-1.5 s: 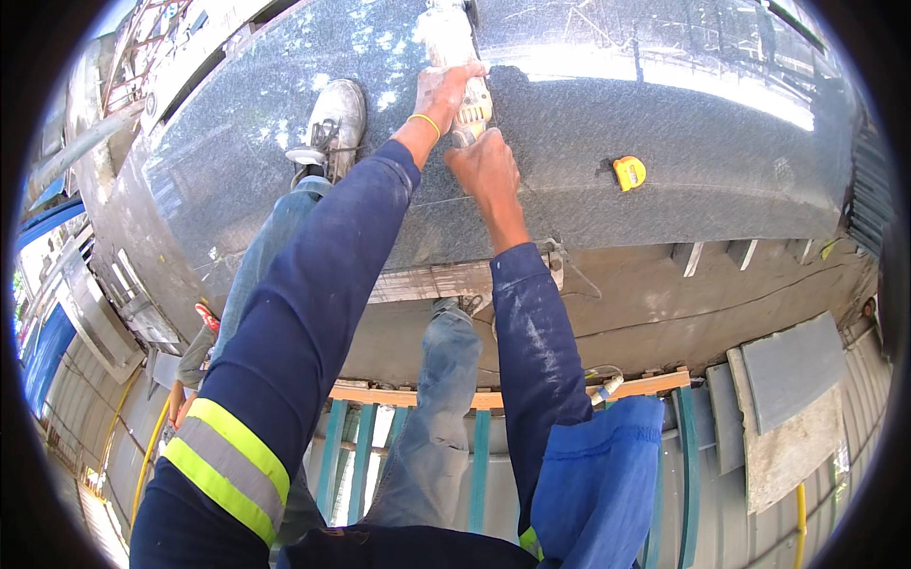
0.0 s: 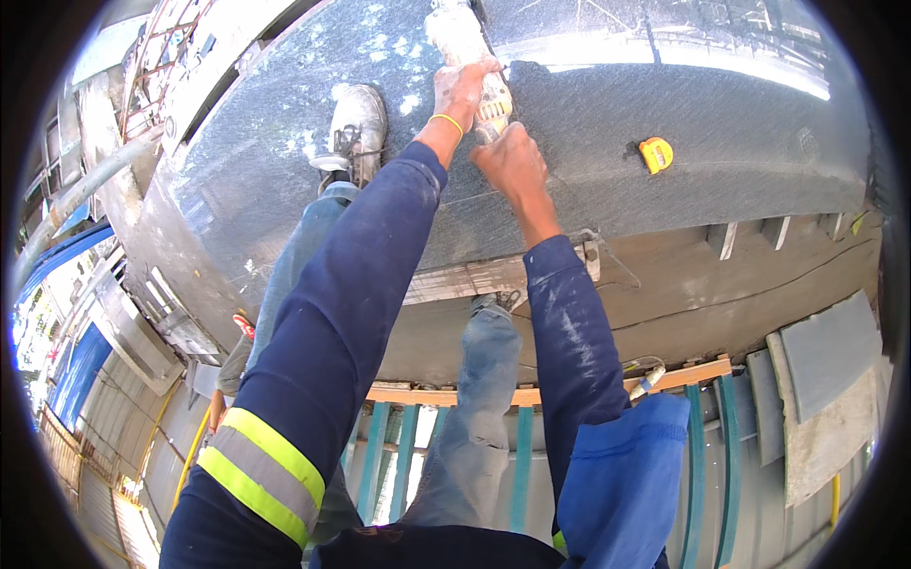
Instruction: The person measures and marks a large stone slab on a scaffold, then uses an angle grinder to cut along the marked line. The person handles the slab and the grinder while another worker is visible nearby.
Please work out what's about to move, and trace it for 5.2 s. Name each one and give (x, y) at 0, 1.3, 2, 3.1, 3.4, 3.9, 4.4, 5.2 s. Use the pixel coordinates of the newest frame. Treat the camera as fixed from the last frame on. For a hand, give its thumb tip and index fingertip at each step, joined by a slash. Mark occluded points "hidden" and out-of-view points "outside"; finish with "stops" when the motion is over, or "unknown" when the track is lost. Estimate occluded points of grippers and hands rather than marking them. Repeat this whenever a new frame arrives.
left hand: (497, 64)/(497, 67) (499, 76)/(497, 77) (502, 72)/(501, 74) (503, 84)/(496, 84) (501, 70)/(495, 72) stops
right hand: (481, 151)/(505, 143) (486, 162)/(507, 157) (488, 157)/(508, 152) (487, 169)/(509, 163) (484, 153)/(506, 147) (487, 165)/(510, 158) (490, 156)/(508, 153) (487, 163)/(509, 158)

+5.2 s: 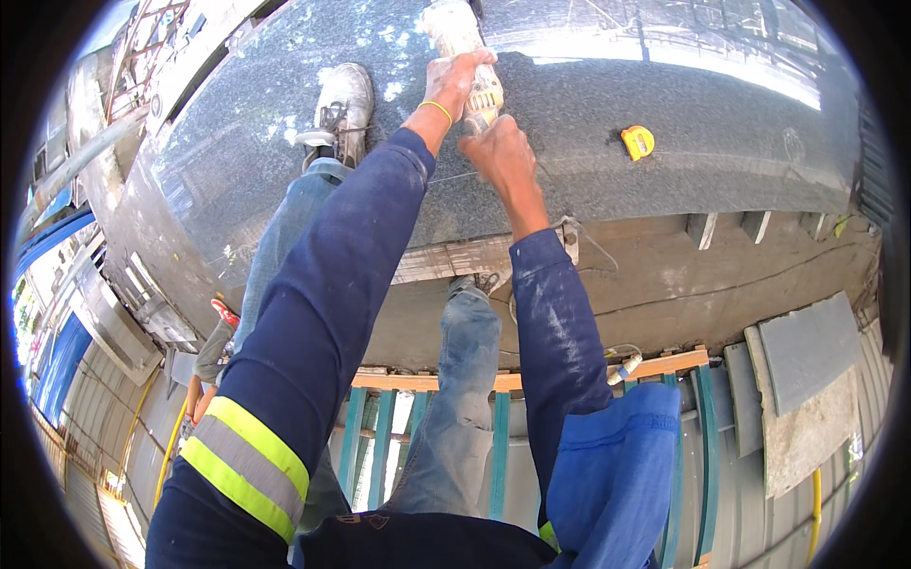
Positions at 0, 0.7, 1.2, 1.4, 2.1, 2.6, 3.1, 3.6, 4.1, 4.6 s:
dusty white angle grinder: (470, 54) (466, 59) (471, 60) (469, 60) (471, 66) (469, 55) (474, 72) (470, 64) (471, 65) (475, 79)
left hand: (491, 57)/(487, 61) (494, 62)/(488, 65) (494, 62)/(487, 64) (492, 63)/(487, 66) (494, 69)/(489, 72) (489, 57)/(484, 60) (494, 75)/(490, 76) (493, 67)/(488, 69) (488, 67)/(484, 70) (492, 77)/(488, 80)
right hand: (469, 143)/(491, 139) (470, 147)/(493, 142) (467, 148)/(493, 143) (468, 147)/(492, 143) (473, 152)/(494, 149) (472, 143)/(491, 138) (475, 160)/(497, 155) (471, 151)/(492, 148) (473, 154)/(494, 148) (478, 166)/(497, 161)

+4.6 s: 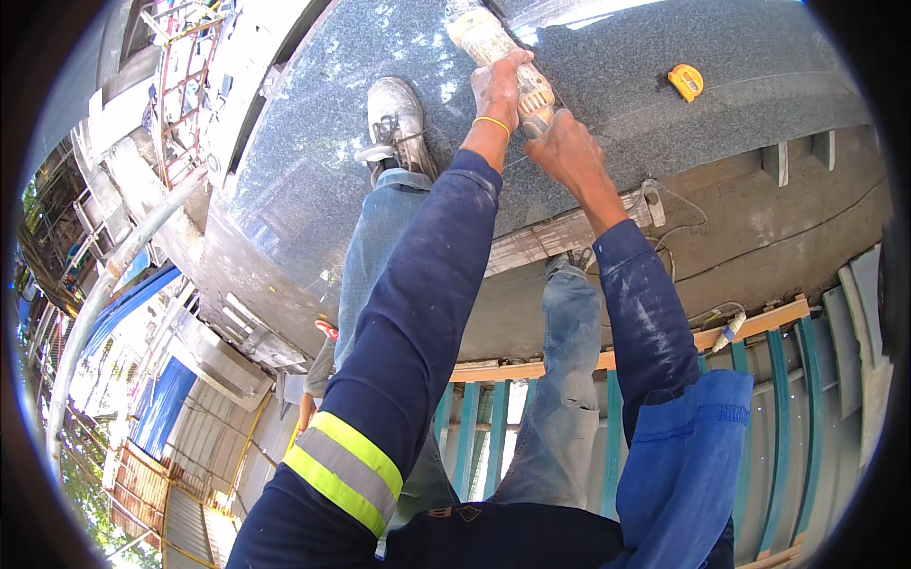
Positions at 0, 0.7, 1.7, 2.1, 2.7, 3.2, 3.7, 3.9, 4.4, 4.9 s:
dusty white angle grinder: (505, 58) (505, 56) (503, 56) (508, 62) (513, 68) (491, 43) (511, 63) (510, 63) (503, 55) (499, 47)
left hand: (522, 52)/(520, 57) (523, 53)/(518, 56) (520, 53)/(518, 57) (529, 62)/(525, 63) (533, 66)/(527, 69) (509, 38)/(507, 44) (531, 63)/(526, 64) (531, 62)/(523, 63) (525, 56)/(520, 59) (518, 44)/(513, 49)

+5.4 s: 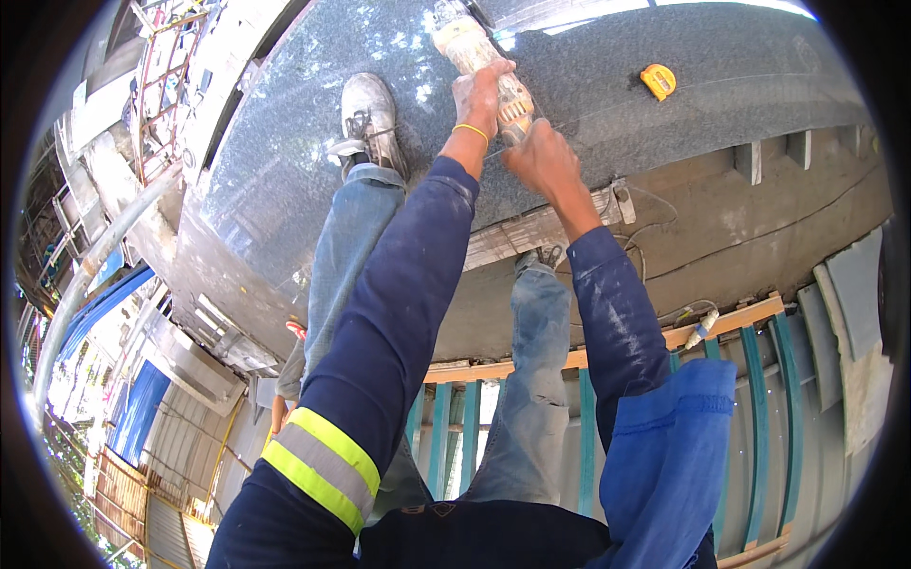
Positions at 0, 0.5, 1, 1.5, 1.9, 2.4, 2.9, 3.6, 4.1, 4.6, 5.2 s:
dusty white angle grinder: (488, 64) (485, 63) (477, 47) (490, 69) (480, 53) (482, 60) (495, 80) (497, 80) (485, 66) (486, 62) (490, 71)
left hand: (506, 64)/(501, 67) (505, 61)/(498, 66) (495, 45)/(490, 50) (510, 69)/(502, 72) (499, 54)/(493, 60) (502, 58)/(497, 61) (513, 79)/(508, 80) (511, 77)/(507, 79) (503, 63)/(500, 67) (501, 60)/(496, 64) (507, 71)/(503, 73)
right hand: (515, 149)/(531, 142) (509, 148)/(529, 137) (502, 134)/(521, 127) (516, 156)/(533, 148) (508, 140)/(524, 131) (513, 145)/(528, 137) (520, 164)/(538, 155) (519, 163)/(536, 153) (509, 150)/(529, 139) (514, 145)/(528, 139) (520, 155)/(534, 147)

